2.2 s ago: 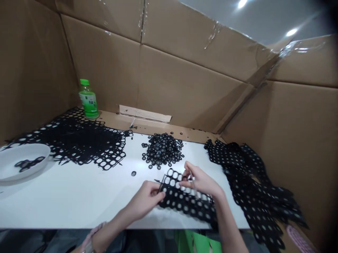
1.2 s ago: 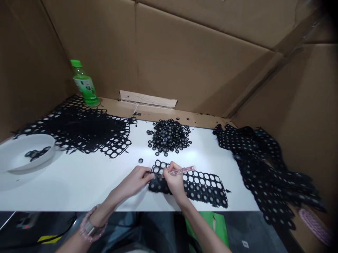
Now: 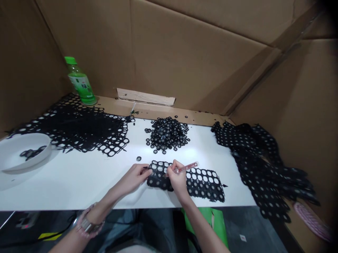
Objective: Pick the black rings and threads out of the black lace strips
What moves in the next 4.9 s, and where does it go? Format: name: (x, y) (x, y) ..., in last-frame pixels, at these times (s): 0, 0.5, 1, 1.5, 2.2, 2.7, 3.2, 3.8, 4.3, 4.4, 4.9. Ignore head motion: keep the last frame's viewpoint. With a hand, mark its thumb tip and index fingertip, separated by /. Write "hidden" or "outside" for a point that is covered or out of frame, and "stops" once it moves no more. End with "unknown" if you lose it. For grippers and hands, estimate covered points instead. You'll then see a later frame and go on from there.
pink pen-like picking tool: (183, 169) (190, 166) (191, 170) (189, 169) (187, 169) (192, 171) (192, 170) (198, 173) (198, 173) (195, 173) (203, 172)
left hand: (153, 170)/(147, 178) (154, 170)/(150, 178) (165, 174)/(156, 178) (162, 171)/(161, 172) (165, 175)/(161, 180) (169, 176)/(161, 180) unknown
right hand: (169, 168)/(174, 172) (173, 164)/(181, 169) (177, 164)/(184, 171) (174, 169)/(180, 173) (174, 168)/(180, 174) (178, 169)/(185, 174) (178, 169)/(184, 175) (184, 168)/(190, 175) (183, 171)/(189, 176) (182, 173)/(188, 177) (187, 169)/(194, 176)

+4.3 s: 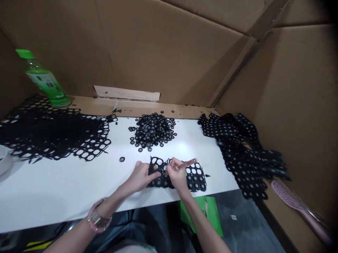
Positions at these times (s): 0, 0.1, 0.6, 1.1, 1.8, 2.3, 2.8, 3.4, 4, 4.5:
black lace strip with rings: (176, 175) (176, 175) (173, 175) (174, 175) (169, 175) (167, 175) (167, 174) (164, 176) stops
left hand: (160, 172)/(150, 176) (160, 171)/(150, 176) (159, 171)/(151, 175) (163, 175)/(156, 175) (153, 169)/(153, 169) (161, 172)/(150, 172) (160, 170)/(154, 174) (160, 174)/(152, 175) stops

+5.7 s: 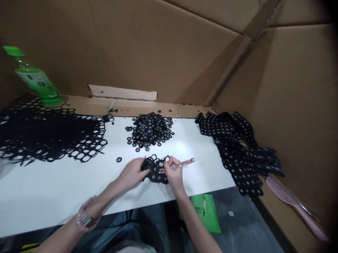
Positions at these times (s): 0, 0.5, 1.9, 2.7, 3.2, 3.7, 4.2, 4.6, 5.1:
black lace strip with rings: (156, 170) (156, 169) (154, 168) (157, 169) (156, 169) (155, 169) (146, 157) (145, 178) (145, 177)
pink pen-like picking tool: (179, 165) (178, 164) (173, 166) (182, 166) (179, 165) (180, 166) (180, 173) (187, 163) (185, 158)
left hand: (148, 168)/(149, 168) (154, 167)/(147, 172) (154, 167)/(148, 167) (158, 169)/(153, 149) (156, 170)/(156, 156) (155, 169)/(154, 157) (148, 155)/(141, 150) (141, 154)/(143, 144) (150, 153)/(148, 157)
right hand: (166, 163)/(172, 168) (164, 162)/(169, 168) (161, 163)/(166, 170) (168, 160)/(173, 168) (166, 162)/(171, 169) (165, 161)/(171, 169) (166, 157)/(170, 162) (169, 156)/(178, 155) (182, 146)/(170, 152)

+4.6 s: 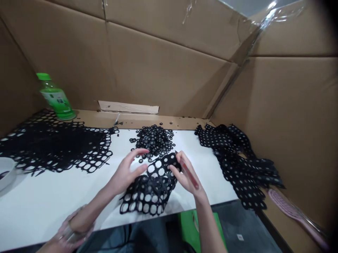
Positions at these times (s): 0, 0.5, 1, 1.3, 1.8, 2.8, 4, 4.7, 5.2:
black lace strip with rings: (151, 187) (149, 186) (149, 187) (148, 187) (148, 187) (149, 191) (151, 193) (152, 184) (143, 180)
pink pen-like picking tool: (189, 173) (186, 168) (180, 169) (180, 168) (179, 170) (182, 174) (180, 169) (194, 176) (212, 171)
left hand: (147, 164)/(148, 154) (154, 163)/(152, 167) (154, 162)/(153, 167) (154, 162)/(152, 169) (153, 162)/(151, 168) (157, 163)/(157, 164) (160, 172)/(160, 169) (159, 137)/(160, 138) (149, 159)/(154, 161)
right hand: (172, 166)/(180, 165) (184, 157)/(173, 162) (181, 158)/(168, 166) (184, 158)/(170, 165) (168, 159)/(166, 166) (161, 161)/(165, 168) (171, 160)/(173, 169) (184, 155)/(184, 164) (204, 154)/(191, 154)

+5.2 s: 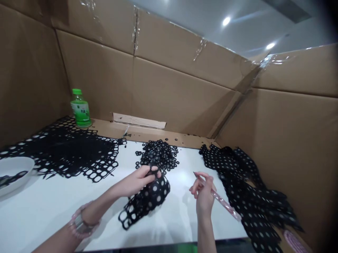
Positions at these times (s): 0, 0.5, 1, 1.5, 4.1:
black lace strip with rings: (148, 197) (147, 202) (154, 194) (174, 200) (187, 194)
pink pen-like picking tool: (218, 197) (189, 205) (185, 212) (209, 216) hidden
left hand: (156, 175)/(160, 178) (153, 183)/(156, 178) (170, 196)/(161, 209) (155, 154)/(152, 159) (184, 191)/(171, 200)
right hand: (210, 177)/(196, 175) (168, 193)/(176, 192) (172, 192)/(176, 195) (195, 192)/(195, 185) unknown

